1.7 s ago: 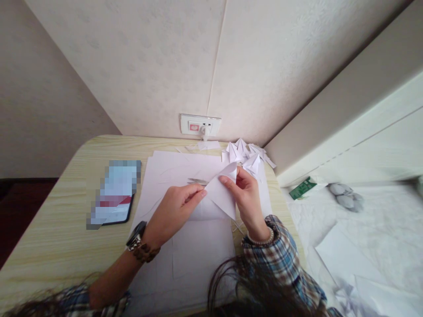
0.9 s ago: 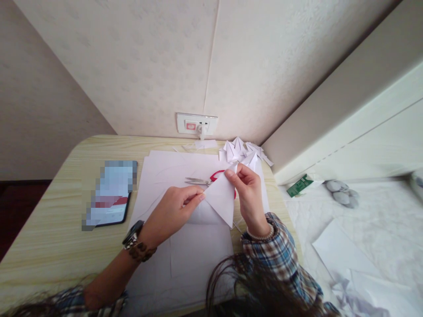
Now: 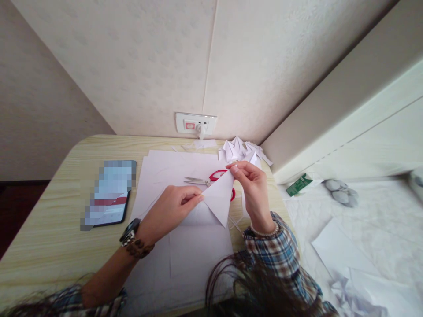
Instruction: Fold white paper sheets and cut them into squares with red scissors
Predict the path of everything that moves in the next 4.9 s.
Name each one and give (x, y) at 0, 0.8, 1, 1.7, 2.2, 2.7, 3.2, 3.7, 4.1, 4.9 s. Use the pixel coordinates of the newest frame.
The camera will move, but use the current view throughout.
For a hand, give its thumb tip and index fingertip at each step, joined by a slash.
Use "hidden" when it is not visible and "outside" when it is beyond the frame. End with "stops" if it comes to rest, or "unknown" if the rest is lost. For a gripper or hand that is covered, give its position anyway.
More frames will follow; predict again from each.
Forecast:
white creased paper sheet: (210, 203) (208, 202) (208, 203) (203, 185) (196, 184) (188, 171) (184, 166) (186, 166) (188, 167) (202, 173)
left hand: (204, 195)/(202, 208) (203, 196)/(201, 207) (203, 197)/(201, 208) (196, 185)/(197, 192) (186, 178)/(187, 183) (175, 172)/(177, 178) (171, 169)/(171, 176) (174, 171)/(173, 179) (175, 171)/(176, 180) unknown
right hand: (231, 166)/(229, 169) (229, 168)/(226, 173) (228, 169)/(229, 175) (213, 179)/(216, 188) (210, 178)/(214, 194) (208, 179)/(207, 195) (209, 180)/(211, 182) (219, 174)/(212, 183) (219, 173)/(216, 187) (226, 168)/(223, 178)

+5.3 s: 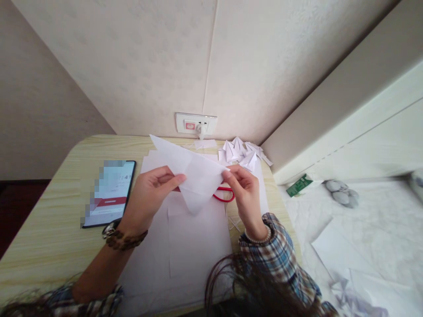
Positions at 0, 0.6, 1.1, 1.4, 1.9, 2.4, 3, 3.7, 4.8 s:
white creased paper sheet: (194, 173) (195, 175) (199, 178) (198, 177) (199, 187) (205, 214) (205, 228) (193, 185) (190, 169)
left hand: (190, 177)/(187, 181) (189, 176)/(186, 182) (195, 182)/(190, 186) (192, 181)/(185, 187) (195, 190)/(188, 196) (199, 207)/(192, 212) (200, 220)/(192, 225) (189, 184)/(183, 188) (182, 173)/(178, 180)
right hand: (224, 170)/(222, 177) (221, 171)/(223, 178) (223, 171)/(225, 180) (220, 172)/(223, 183) (210, 180)/(213, 185) (202, 199)/(203, 189) (213, 177)/(218, 187) (211, 179)/(208, 182) (203, 180)/(209, 198)

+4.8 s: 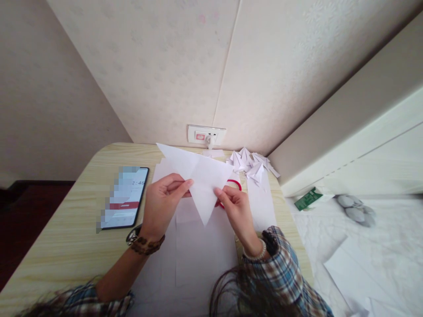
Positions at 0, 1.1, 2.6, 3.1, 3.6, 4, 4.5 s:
white creased paper sheet: (200, 178) (186, 161) (205, 186) (200, 185) (203, 189) (206, 191) (213, 190)
left hand: (193, 181)/(189, 188) (181, 171)/(174, 177) (199, 186)/(196, 189) (194, 180)/(193, 182) (195, 188)/(195, 189) (198, 188)/(194, 195) (200, 192)/(197, 193)
right hand: (212, 189)/(217, 207) (199, 204)/(196, 211) (225, 195)/(223, 185) (223, 191)/(229, 185) (225, 191)/(226, 181) (218, 191)/(222, 186) (236, 177)/(238, 193)

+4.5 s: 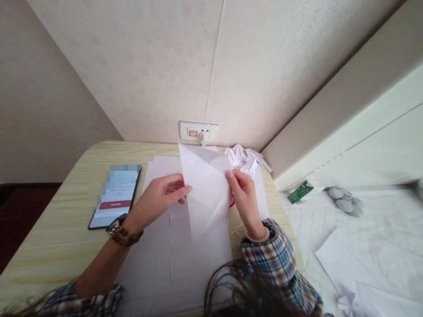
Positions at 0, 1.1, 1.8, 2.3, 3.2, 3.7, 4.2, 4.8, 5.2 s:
white creased paper sheet: (206, 186) (191, 174) (193, 171) (195, 170) (195, 175) (193, 189) stops
left hand: (193, 188)/(190, 189) (164, 167)/(164, 168) (165, 162)/(167, 161) (167, 162)/(170, 166) (182, 175)/(182, 166) (189, 186)/(189, 184) (185, 180)/(180, 187) stops
right hand: (228, 172)/(230, 188) (230, 179)/(226, 177) (225, 176)/(226, 164) (229, 173)/(231, 164) (228, 175)/(229, 167) (214, 188)/(216, 181) (211, 189)/(213, 183) stops

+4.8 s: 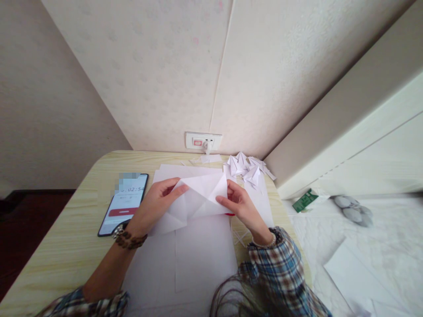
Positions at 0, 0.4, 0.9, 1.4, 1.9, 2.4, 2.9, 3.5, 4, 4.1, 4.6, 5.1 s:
white creased paper sheet: (196, 199) (196, 199) (196, 198) (195, 193) (198, 191) (199, 191) (200, 188) (204, 184) (204, 185) (204, 185) (207, 184) (207, 183)
left hand: (191, 187)/(186, 195) (190, 187)/(186, 194) (190, 186)/(184, 194) (183, 182)/(177, 190) (184, 179)/(179, 189) (181, 179)/(183, 189) (179, 180)/(178, 186) (183, 182)/(182, 189) (188, 182)/(186, 182) stops
right hand: (216, 197)/(216, 191) (216, 198)/(216, 190) (216, 198)/(215, 189) (215, 199)/(219, 174) (223, 189)/(222, 180) (223, 189)/(223, 182) (225, 187)/(226, 177) (218, 193)/(222, 178) (215, 201)/(209, 188) (211, 200)/(209, 190) (213, 196)/(213, 194) (214, 195)/(216, 197)

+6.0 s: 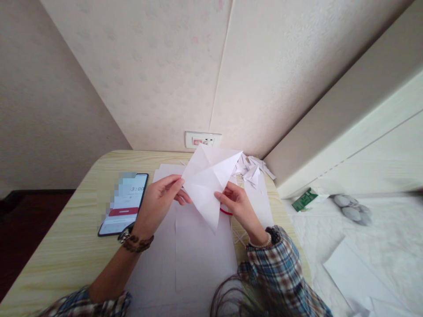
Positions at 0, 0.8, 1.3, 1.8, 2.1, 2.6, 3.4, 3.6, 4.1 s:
white creased paper sheet: (208, 181) (210, 186) (209, 186) (208, 186) (204, 191) (203, 196) (201, 199) stops
left hand: (187, 180)/(188, 183) (187, 180)/(190, 191) (187, 178)/(190, 193) (183, 178)/(185, 192) (181, 179)/(180, 196) (183, 180)/(179, 198) (187, 180)/(182, 180) stops
right hand: (214, 193)/(218, 197) (215, 192)/(219, 196) (216, 191)/(219, 195) (216, 191)/(219, 189) (230, 182)/(240, 166) (231, 181)/(233, 178) (227, 184)/(232, 186) (226, 185)/(233, 189) (221, 189)/(218, 173)

